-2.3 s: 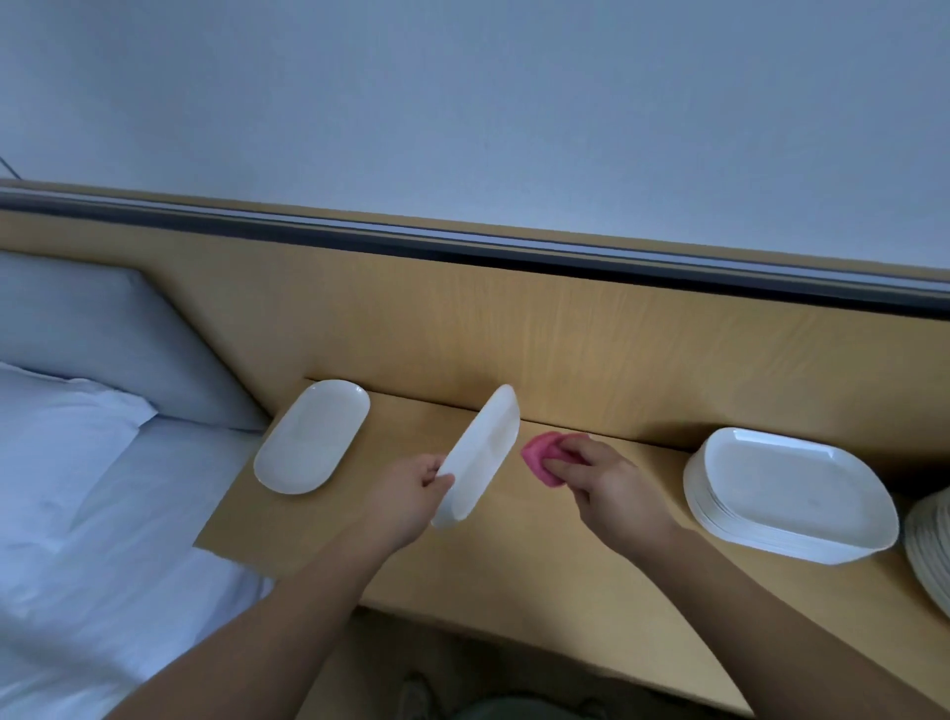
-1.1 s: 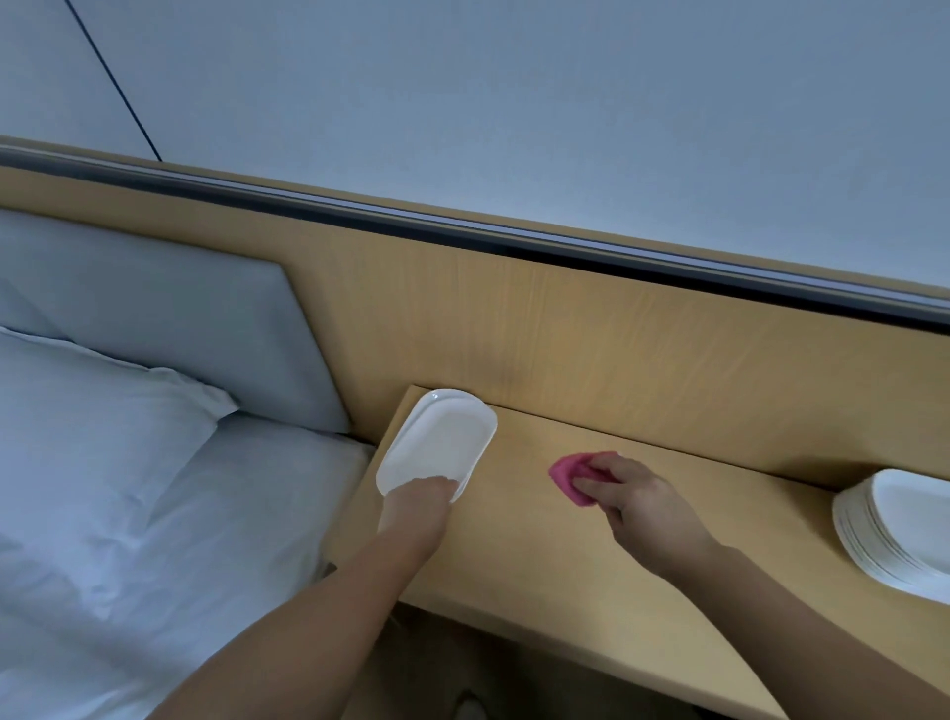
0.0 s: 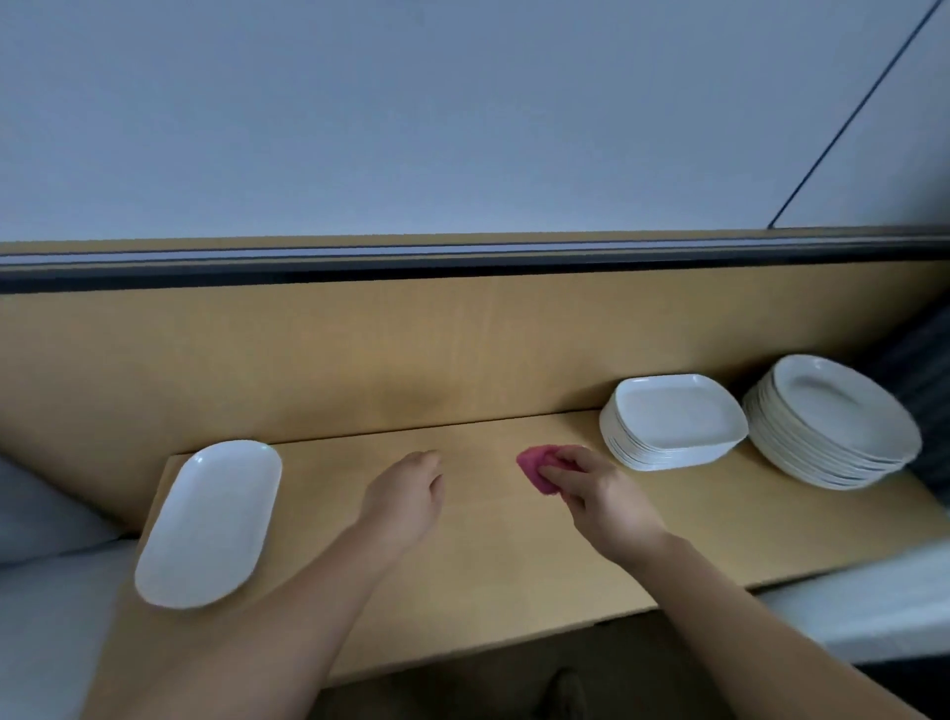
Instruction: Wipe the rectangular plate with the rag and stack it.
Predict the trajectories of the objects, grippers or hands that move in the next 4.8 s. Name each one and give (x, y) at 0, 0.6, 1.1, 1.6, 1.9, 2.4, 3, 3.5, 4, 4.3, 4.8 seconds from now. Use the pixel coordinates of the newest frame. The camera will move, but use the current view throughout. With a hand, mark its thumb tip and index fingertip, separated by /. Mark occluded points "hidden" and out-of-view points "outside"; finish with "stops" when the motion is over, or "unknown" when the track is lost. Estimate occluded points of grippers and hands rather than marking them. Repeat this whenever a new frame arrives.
pink rag: (540, 466) (750, 457) (758, 442) (753, 395) (684, 397) (596, 450) (568, 459) (524, 476) (509, 478) (482, 483) (483, 511)
white rectangular plate: (680, 411) (656, 423) (647, 424) (619, 409) (556, 430) (505, 498) (508, 507) (509, 508) (513, 506) stops
left hand: (438, 470)/(436, 461) (641, 410)/(624, 409) (621, 419)/(619, 415) (585, 400)/(584, 394) (507, 427)/(507, 418) (443, 499)/(444, 485) (458, 514)/(446, 504) (481, 546)/(446, 472) (478, 542)/(447, 475) (478, 544)/(453, 487) (486, 542)/(463, 481)
right hand: (574, 493)/(547, 482) (772, 489)/(748, 459) (786, 469)/(763, 444) (772, 419)/(757, 392) (704, 419)/(686, 396) (619, 477)/(596, 451) (592, 481)/(569, 468) (523, 506)/(520, 464) (495, 515)/(495, 465) (471, 533)/(463, 474) (508, 554)/(467, 511)

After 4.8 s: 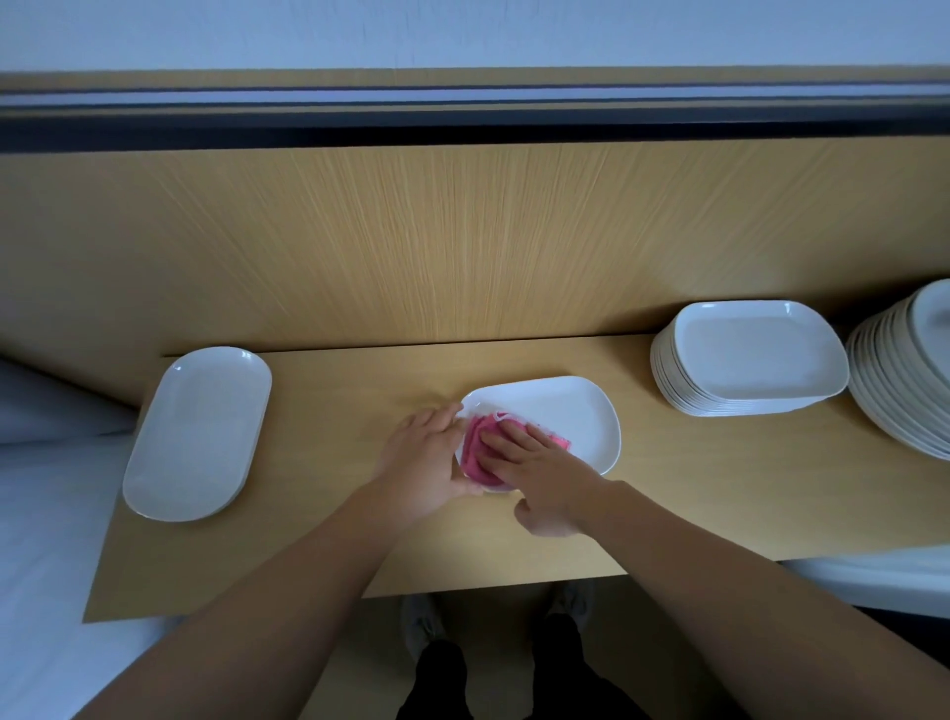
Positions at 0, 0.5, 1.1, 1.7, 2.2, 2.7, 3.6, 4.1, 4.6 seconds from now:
pink rag: (491, 447) (554, 455) (587, 410) (597, 470) (637, 432) (639, 424) (543, 385) (503, 378) (485, 373)
white rectangular plate: (537, 432) (535, 434) (543, 435) (541, 434) (539, 431) (541, 413) (508, 424) (500, 430) (509, 415)
left hand: (490, 484)/(471, 412) (476, 477)/(470, 416) (494, 484)/(496, 419) (501, 476)/(496, 426) (458, 495)/(476, 482) (447, 515)/(473, 479) (470, 405)/(467, 375) (461, 425)/(466, 404) (465, 422)/(461, 410)
right hand: (515, 496)/(473, 445) (572, 496)/(536, 454) (626, 438)/(592, 430) (628, 471)/(593, 490) (645, 435)/(630, 431) (654, 426)/(631, 419) (573, 383)/(562, 395) (519, 381)/(517, 337) (502, 443)/(459, 381)

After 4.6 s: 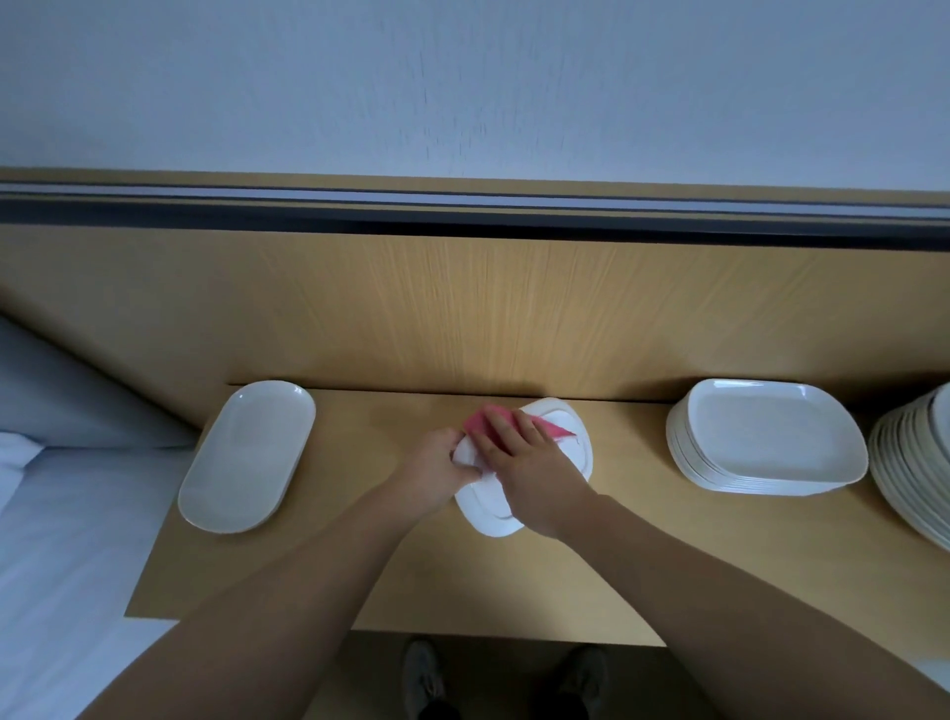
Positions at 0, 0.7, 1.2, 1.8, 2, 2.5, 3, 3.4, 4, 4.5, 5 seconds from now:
pink rag: (505, 426) (548, 403) (571, 448) (555, 492) (522, 527) (551, 441) (504, 479) (489, 507) (495, 520) (522, 462) (421, 457)
white rectangular plate: (522, 468) (519, 472) (512, 483) (511, 476) (508, 473) (504, 476) (513, 477) (517, 475) (520, 466) (486, 423) (342, 406)
left hand: (481, 469)/(479, 458) (473, 474)/(467, 457) (464, 477)/(457, 471) (464, 477)/(459, 482) (464, 476)/(458, 485) (459, 480)/(459, 480) (462, 476)/(456, 481) (466, 478)/(463, 477) (475, 471)/(471, 471) (454, 446)/(458, 433) (275, 477)/(286, 458)
right hand: (515, 494)/(480, 431) (564, 425)/(536, 387) (580, 467)/(564, 425) (540, 519)/(537, 483) (516, 557)/(514, 505) (568, 471)/(545, 427) (531, 557)/(493, 502) (522, 557)/(486, 526) (531, 564)/(490, 533) (548, 493)/(514, 474) (463, 480)/(417, 469)

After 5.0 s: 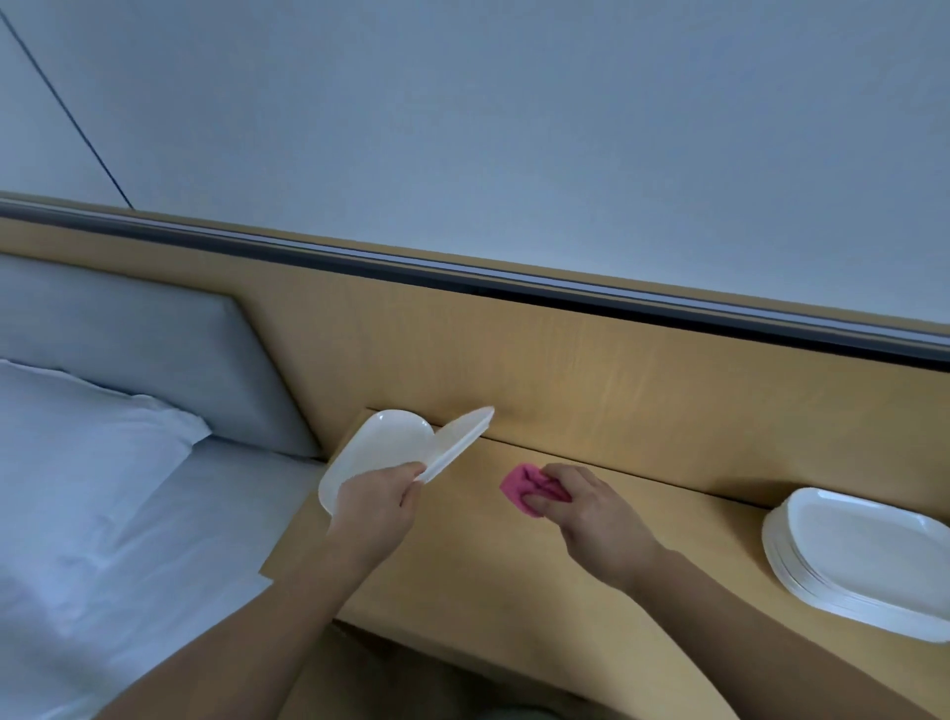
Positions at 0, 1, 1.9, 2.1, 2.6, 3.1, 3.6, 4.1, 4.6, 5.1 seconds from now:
pink rag: (530, 488) (484, 509) (783, 563) (903, 608) outside outside outside (793, 539) (683, 558) (621, 554)
white rectangular plate: (454, 444) (390, 468) (365, 463) stops
white rectangular plate: (879, 552) (879, 552) (879, 552) (879, 552) (863, 552) (857, 553) (826, 529) (662, 548) (599, 572) (596, 576)
left hand: (418, 474)/(425, 462) (378, 509)/(388, 503) (645, 511)/(642, 507) (737, 521)/(743, 509) (805, 525)/(778, 521) (780, 527)/(765, 513) (745, 498)/(747, 498) (583, 518)/(585, 515) (528, 540)/(529, 540) (531, 541)/(528, 541)
right hand: (562, 519)/(526, 497) (509, 542)/(477, 516) (811, 618)/(771, 568) (937, 674)/(893, 613) outside outside outside (832, 584)/(788, 538) (712, 599)/(677, 562) (645, 596)/(627, 532)

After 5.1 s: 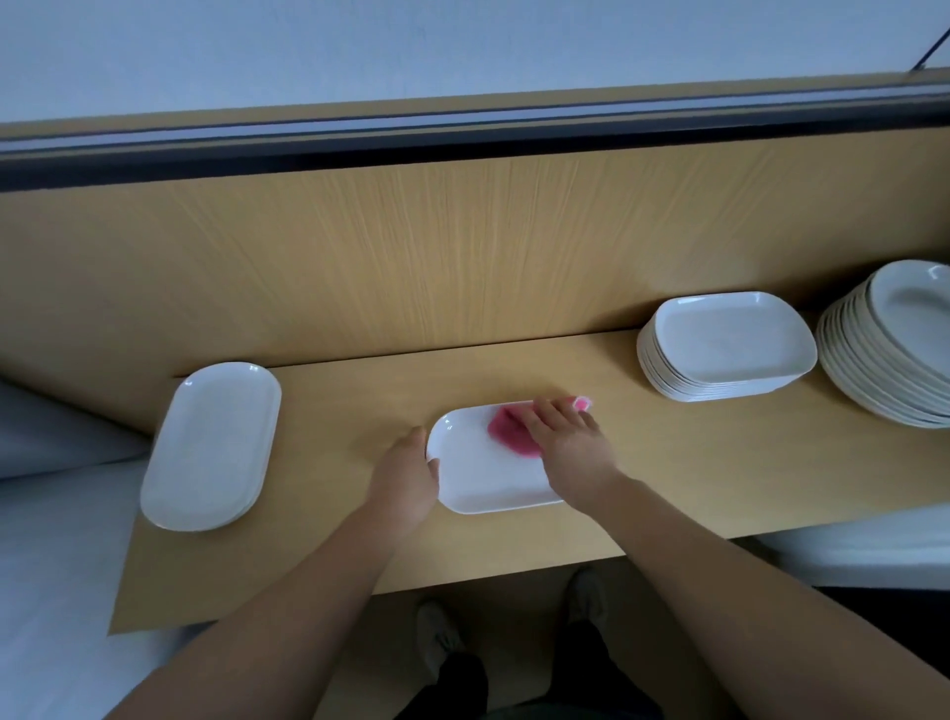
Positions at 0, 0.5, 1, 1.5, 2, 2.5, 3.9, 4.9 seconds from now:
pink rag: (522, 428) (486, 429) (471, 467) (492, 483) (493, 473) (551, 485) (611, 408) (606, 361)
white rectangular plate: (505, 456) (509, 456) (510, 467) (515, 469) (509, 467) (507, 469) (521, 445) (544, 434)
left hand: (430, 454)/(427, 455) (427, 458)/(439, 440) (416, 468)/(449, 464) (429, 473)/(447, 465) (442, 477)/(457, 471) (436, 482)/(459, 446) (456, 513)/(465, 515) (489, 433)/(495, 420)
right hand: (553, 456)/(522, 404) (478, 471)/(470, 413) (465, 519)/(445, 475) (501, 521)/(472, 501) (469, 515)/(468, 470) (557, 522)/(536, 478) (615, 427)/(601, 407) (611, 384)/(595, 355)

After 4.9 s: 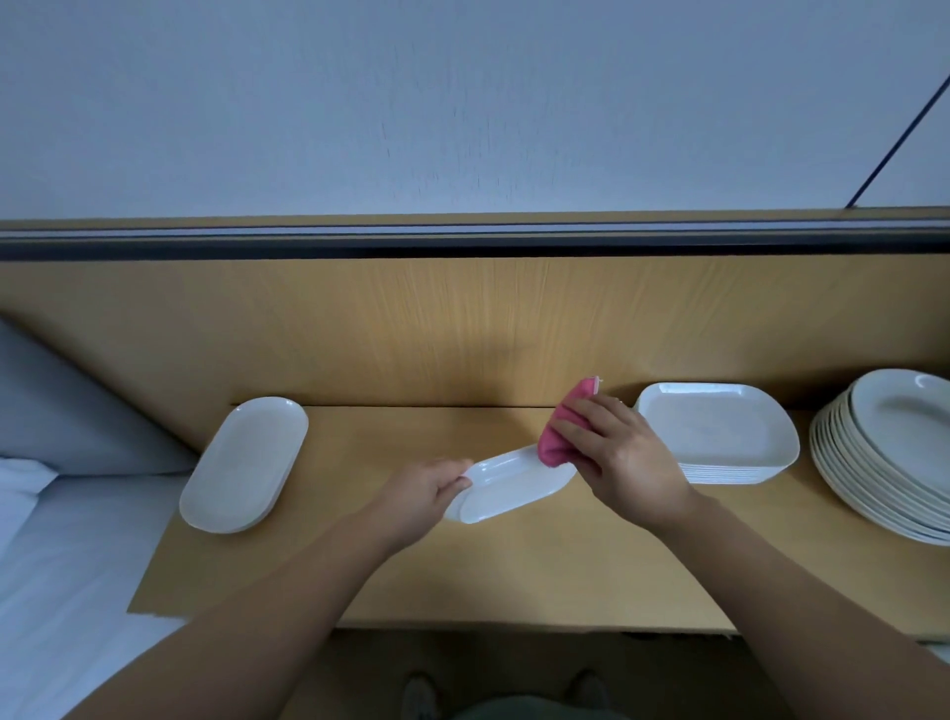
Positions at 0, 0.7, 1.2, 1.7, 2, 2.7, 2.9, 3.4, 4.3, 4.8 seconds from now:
pink rag: (567, 425) (480, 447) (509, 446) (542, 457) (557, 480) (519, 510) (499, 532) (481, 493) (515, 444) (506, 460)
white rectangular plate: (509, 484) (505, 478) (500, 486) (500, 489) (496, 492) (487, 478) (487, 479) (490, 468) (492, 468) (492, 460)
left hand: (463, 476)/(473, 468) (467, 475)/(464, 465) (452, 483)/(451, 470) (450, 488)/(444, 475) (448, 491)/(440, 480) (449, 493)/(440, 484) (448, 496)/(439, 486) (434, 490)/(450, 471) (442, 491)/(456, 469) (446, 480)/(456, 460)
right hand: (570, 445)/(557, 419) (497, 467)/(472, 462) (536, 470)/(499, 445) (551, 461)/(535, 442) (557, 495)/(550, 471) (514, 525)/(513, 490) (491, 552)/(490, 509) (501, 545)/(472, 500) (520, 455)/(504, 447) (517, 481)/(495, 460)

